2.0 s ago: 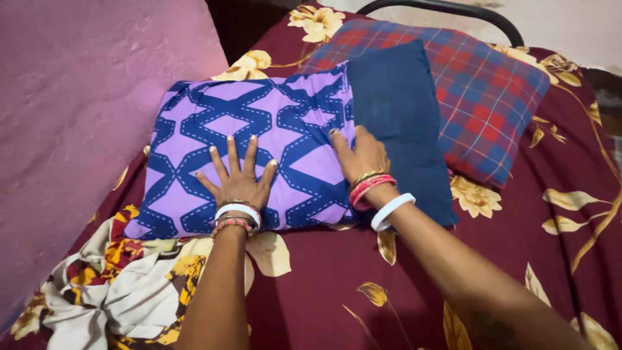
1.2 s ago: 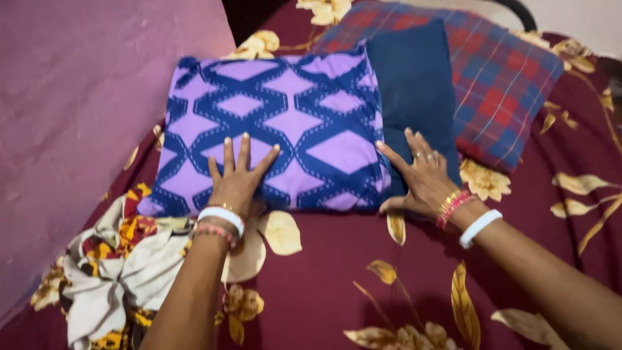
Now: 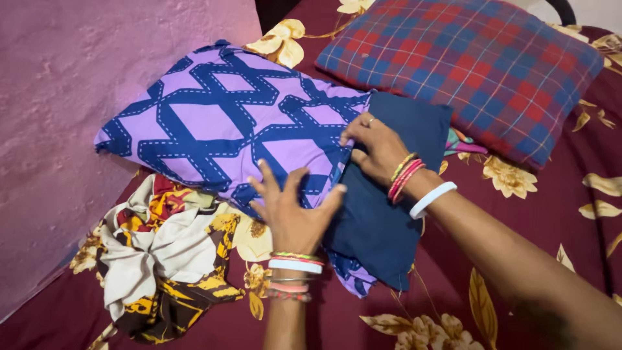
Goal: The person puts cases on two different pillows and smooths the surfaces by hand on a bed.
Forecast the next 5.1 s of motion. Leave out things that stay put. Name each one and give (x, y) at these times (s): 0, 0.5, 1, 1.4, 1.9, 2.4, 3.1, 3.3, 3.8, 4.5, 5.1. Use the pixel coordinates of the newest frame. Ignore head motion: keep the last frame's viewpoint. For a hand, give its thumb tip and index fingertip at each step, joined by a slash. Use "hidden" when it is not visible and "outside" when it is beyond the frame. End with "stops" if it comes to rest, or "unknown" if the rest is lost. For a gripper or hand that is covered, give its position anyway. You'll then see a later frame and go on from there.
purple and blue patterned pillowcase: (238, 131) (238, 117) (237, 125) (248, 130) (244, 134) (250, 134) (257, 130) (259, 132) (261, 131) (258, 129) (260, 134)
navy blue pillow: (389, 194) (401, 147) (400, 130) (395, 189) (403, 198) (402, 191) (396, 201) (396, 201) (398, 201) (397, 207) (402, 204)
left hand: (336, 190)/(307, 165) (326, 190)/(316, 187) (375, 190)/(362, 196) (374, 191)/(355, 177) (380, 188)/(375, 160) (384, 191)/(377, 163) (369, 184)/(355, 147) (368, 185)/(354, 150) (376, 184)/(355, 147) (381, 197)/(355, 147) (384, 194)/(354, 146)
right hand: (360, 155)/(343, 141) (338, 191)/(348, 127) (346, 174)/(359, 126) (376, 188)/(371, 139) (380, 163)/(376, 128) (376, 111)/(377, 112) (403, 127)/(410, 132) (395, 92)/(398, 94) (412, 107)/(414, 99) (367, 133)/(370, 110) (387, 94)/(393, 102)

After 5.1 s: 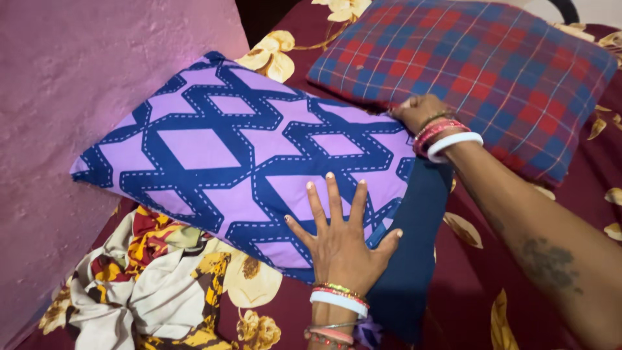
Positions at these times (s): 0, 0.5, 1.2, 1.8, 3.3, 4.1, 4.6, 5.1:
navy blue pillow: (418, 238) (412, 246) (409, 258) (414, 263) (433, 188) (419, 262) (430, 276) (430, 233)
left hand: (398, 234)/(360, 179) (389, 237)/(369, 181) (384, 230)/(352, 179) (387, 249)/(365, 202) (350, 239)/(343, 211) (383, 266)/(369, 249) (404, 270)/(391, 222) (433, 270)/(391, 211)
right hand: (391, 111)/(398, 118) (407, 132)/(412, 112) (396, 195)/(359, 171) (397, 212)/(365, 185) (357, 256)/(355, 190) (400, 224)/(381, 197) (421, 240)/(402, 226) (421, 161)/(397, 135)

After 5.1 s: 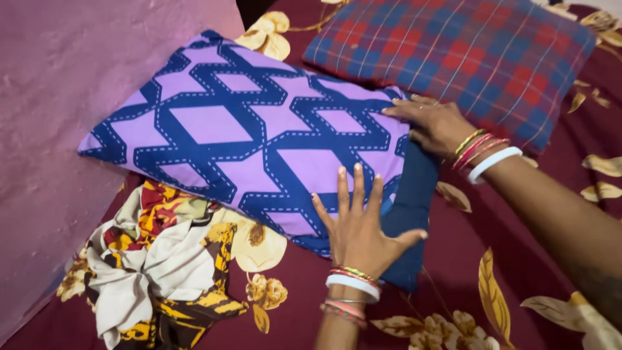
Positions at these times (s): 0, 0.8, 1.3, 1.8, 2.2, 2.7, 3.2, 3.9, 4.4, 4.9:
purple and blue patterned pillowcase: (255, 141) (241, 136) (242, 148) (267, 141) (266, 139) (278, 144) (276, 142) (288, 143) (278, 137) (279, 125)
navy blue pillow: (413, 199) (358, 213) (394, 209) (393, 221) (393, 221) (391, 254) (369, 269) (401, 250) (366, 247) (369, 234)
left hand: (415, 228)/(378, 178) (297, 218)/(306, 194) (386, 212)/(348, 155) (377, 227)/(361, 173) (361, 209)/(368, 181) (366, 242)/(357, 234) (347, 256)/(311, 182) (395, 233)/(354, 190) (373, 166)/(360, 133) (366, 160)/(358, 125)
right hand: (407, 137)/(385, 112) (375, 168)/(378, 163) (396, 137)/(383, 123) (426, 163)/(421, 158) (414, 165)/(403, 146) (405, 204)/(407, 195) (396, 208)/(386, 199) (440, 177)/(433, 147) (417, 162)/(399, 146) (421, 158)/(420, 155)

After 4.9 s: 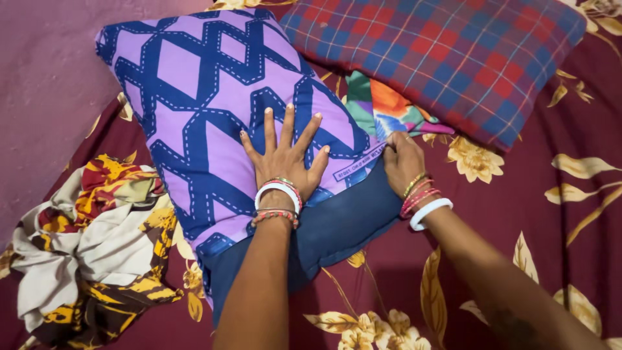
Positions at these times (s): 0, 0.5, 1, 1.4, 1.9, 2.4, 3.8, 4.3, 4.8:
purple and blue patterned pillowcase: (238, 112) (239, 107) (239, 113) (242, 109) (240, 114) (240, 114) (239, 117) (235, 117) (236, 128)
left hand: (326, 151)/(319, 113) (325, 149)/(319, 113) (323, 147)/(316, 113) (327, 150)/(322, 113) (326, 145)/(319, 109) (329, 150)/(322, 111) (327, 153)/(322, 115) (315, 216)/(300, 183) (307, 234)/(300, 181)
right hand: (390, 148)/(389, 146) (393, 157)/(393, 149) (387, 151)/(370, 130) (402, 177)/(382, 153) (394, 168)/(371, 141) (387, 182)/(380, 175) (342, 180)/(332, 170) (342, 167)/(334, 163) (349, 195)/(347, 196)

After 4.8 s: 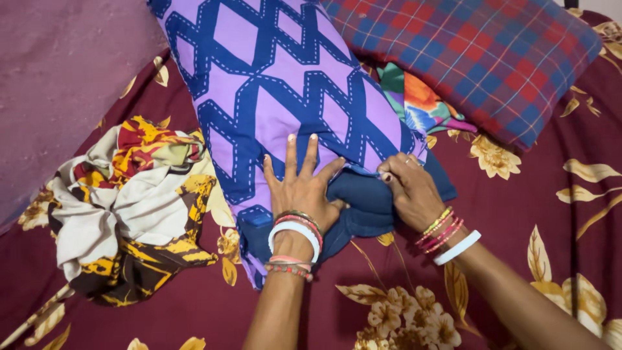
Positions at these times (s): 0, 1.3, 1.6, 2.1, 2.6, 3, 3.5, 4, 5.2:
purple and blue patterned pillowcase: (287, 97) (290, 104) (295, 102) (283, 92) (285, 100) (285, 110) (286, 103) (281, 110) (289, 93)
navy blue pillow: (360, 202) (327, 227) (326, 234) (305, 240) (305, 245) (315, 254) (373, 215) (343, 238) (295, 241)
left hand: (343, 208)/(342, 156) (304, 229)/(294, 149) (285, 199)/(296, 155) (283, 213)/(269, 162) (251, 211)/(243, 206) (278, 232)/(261, 189) (268, 211)/(264, 194) (299, 227)/(297, 202) (368, 219)/(370, 159)
right hand: (388, 174)/(385, 175) (332, 182)/(327, 176) (343, 212)/(340, 214) (315, 219)/(327, 201) (282, 209)/(287, 205) (278, 240)/(286, 191) (292, 203)/(289, 193) (354, 212)/(357, 190) (419, 200)/(402, 171)

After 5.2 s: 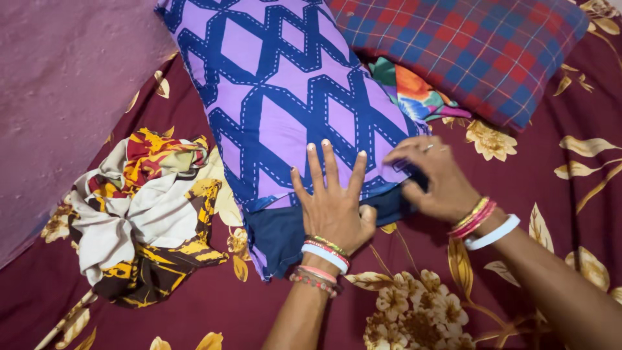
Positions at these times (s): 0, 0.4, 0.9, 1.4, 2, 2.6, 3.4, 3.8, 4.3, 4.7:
purple and blue patterned pillowcase: (282, 97) (295, 104) (299, 99) (288, 95) (290, 102) (291, 95) (269, 29) (264, 77) (270, 109) (274, 97)
navy blue pillow: (296, 233) (321, 229) (309, 229) (358, 210) (365, 216) (353, 213) (337, 188) (297, 222) (260, 264) (267, 218)
left hand: (363, 208)/(361, 152) (420, 198)/(414, 141) (408, 188)/(400, 142) (360, 166)/(349, 130) (364, 169)/(344, 129) (314, 142)/(270, 110) (279, 143)/(267, 86) (247, 180)/(242, 136) (231, 210)/(226, 200) (228, 192)/(227, 178)
right hand: (409, 187)/(392, 162) (429, 160)/(430, 152) (442, 171)/(427, 167) (405, 146)/(405, 138) (425, 129)/(434, 128) (388, 113)/(392, 115) (307, 110)/(300, 90) (275, 171)/(256, 137) (265, 239)/(265, 222) (293, 227)/(273, 179)

